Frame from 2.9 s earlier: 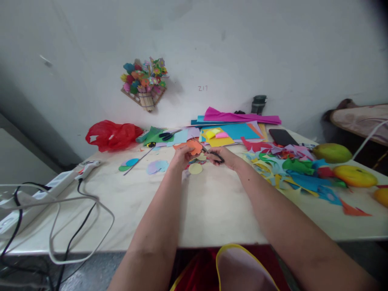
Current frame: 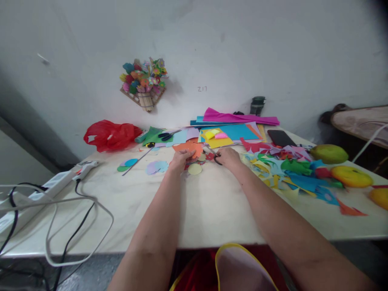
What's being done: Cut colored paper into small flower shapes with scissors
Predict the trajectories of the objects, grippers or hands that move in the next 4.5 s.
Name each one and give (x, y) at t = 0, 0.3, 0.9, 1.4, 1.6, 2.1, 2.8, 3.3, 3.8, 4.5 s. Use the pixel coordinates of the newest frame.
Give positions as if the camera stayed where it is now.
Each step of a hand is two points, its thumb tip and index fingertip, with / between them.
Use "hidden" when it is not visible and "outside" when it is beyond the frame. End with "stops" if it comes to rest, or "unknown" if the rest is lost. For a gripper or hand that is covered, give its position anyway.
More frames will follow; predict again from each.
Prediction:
black-handled scissors: (213, 154) (213, 156) (212, 162) (212, 162) (212, 162) (212, 162) (212, 162) (212, 162) (212, 162) (210, 156)
orange paper flower: (195, 150) (198, 151) (198, 154) (199, 154) (199, 154) (201, 155) (201, 153) (213, 154) (224, 155) (224, 155)
pale yellow paper flower: hidden hidden hidden hidden hidden hidden (202, 159) (201, 153) (201, 152) (199, 150)
left hand: (197, 151)/(190, 154) (199, 154)/(191, 156) (200, 152)/(194, 157) (199, 153)/(194, 157) (200, 153)/(194, 157) (201, 154)/(198, 158) (200, 158)/(199, 157) (201, 157)/(198, 158) (201, 157)/(196, 157) (198, 155)/(196, 155)
right hand: (214, 159)/(216, 157) (214, 161)/(216, 158) (207, 157)/(206, 157) (206, 158)/(205, 157) (205, 158)/(206, 158) (204, 157)/(201, 149) (205, 154)/(203, 152) (229, 146)/(227, 145) (229, 151)/(227, 148) (214, 161)/(215, 158)

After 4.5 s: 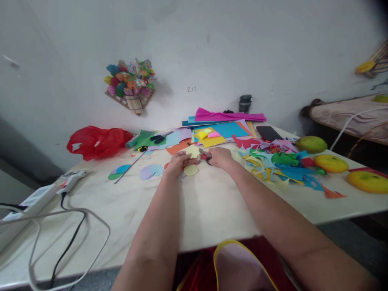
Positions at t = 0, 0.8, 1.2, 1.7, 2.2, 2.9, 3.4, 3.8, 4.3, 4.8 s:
black-handled scissors: (205, 155) (206, 146) (207, 144) (206, 145) (206, 144) (200, 156) stops
pale yellow paper flower: (193, 150) (190, 149) (194, 153) (197, 156) (195, 151) (185, 148) stops
left hand: (193, 155)/(190, 155) (189, 154)/(190, 152) (191, 156)/(192, 154) (194, 158)/(195, 156) (197, 155)/(195, 152) (189, 151)/(188, 149) stops
right hand: (209, 160)/(209, 157) (206, 149)/(206, 147) (202, 145)/(206, 148) (200, 156)/(203, 148) (198, 152)/(203, 146) (193, 157)/(199, 160) stops

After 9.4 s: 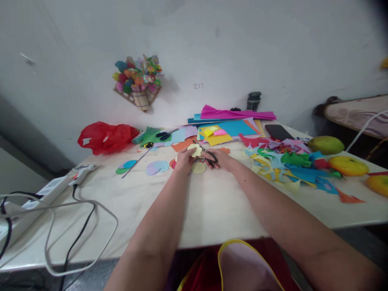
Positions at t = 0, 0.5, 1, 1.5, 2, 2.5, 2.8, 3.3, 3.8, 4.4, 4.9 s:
black-handled scissors: (208, 154) (208, 154) (207, 153) (207, 154) (209, 154) (210, 154) (208, 154) (208, 155) (212, 147) (211, 144) (211, 143)
left hand: (197, 148)/(194, 147) (198, 148)/(195, 148) (197, 148)/(194, 147) (196, 148)/(193, 147) (197, 150)/(196, 148) (197, 152)/(197, 149) (196, 151)/(196, 149) (196, 150)/(194, 149) (198, 151)/(198, 149) (205, 155)/(204, 152) (206, 153)/(204, 152)
right hand: (199, 154)/(204, 159) (199, 155)/(204, 159) (199, 156)/(204, 158) (200, 157)/(205, 159) (203, 156)/(208, 159) (203, 157)/(207, 162) (202, 157)/(207, 161) (201, 158)/(207, 162) (204, 154)/(208, 150) (205, 154)/(208, 146) (207, 152)/(208, 146)

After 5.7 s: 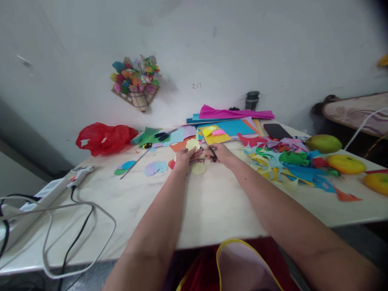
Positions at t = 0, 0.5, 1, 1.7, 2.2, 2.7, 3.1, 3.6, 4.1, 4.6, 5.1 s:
right hand: (202, 152)/(207, 150) (199, 155)/(206, 158) (198, 156)/(205, 159) (199, 155)/(204, 158) stops

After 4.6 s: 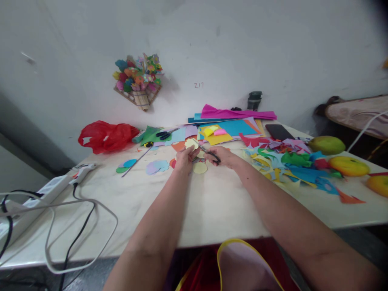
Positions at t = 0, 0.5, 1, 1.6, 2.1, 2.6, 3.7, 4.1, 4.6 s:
pale yellow paper flower: (192, 145) (193, 146) (193, 145) (193, 146) (195, 148) stops
left hand: (195, 146)/(192, 145) (196, 146)/(194, 145) (197, 147)/(194, 146) (196, 148)/(193, 147) (197, 149)/(192, 149) stops

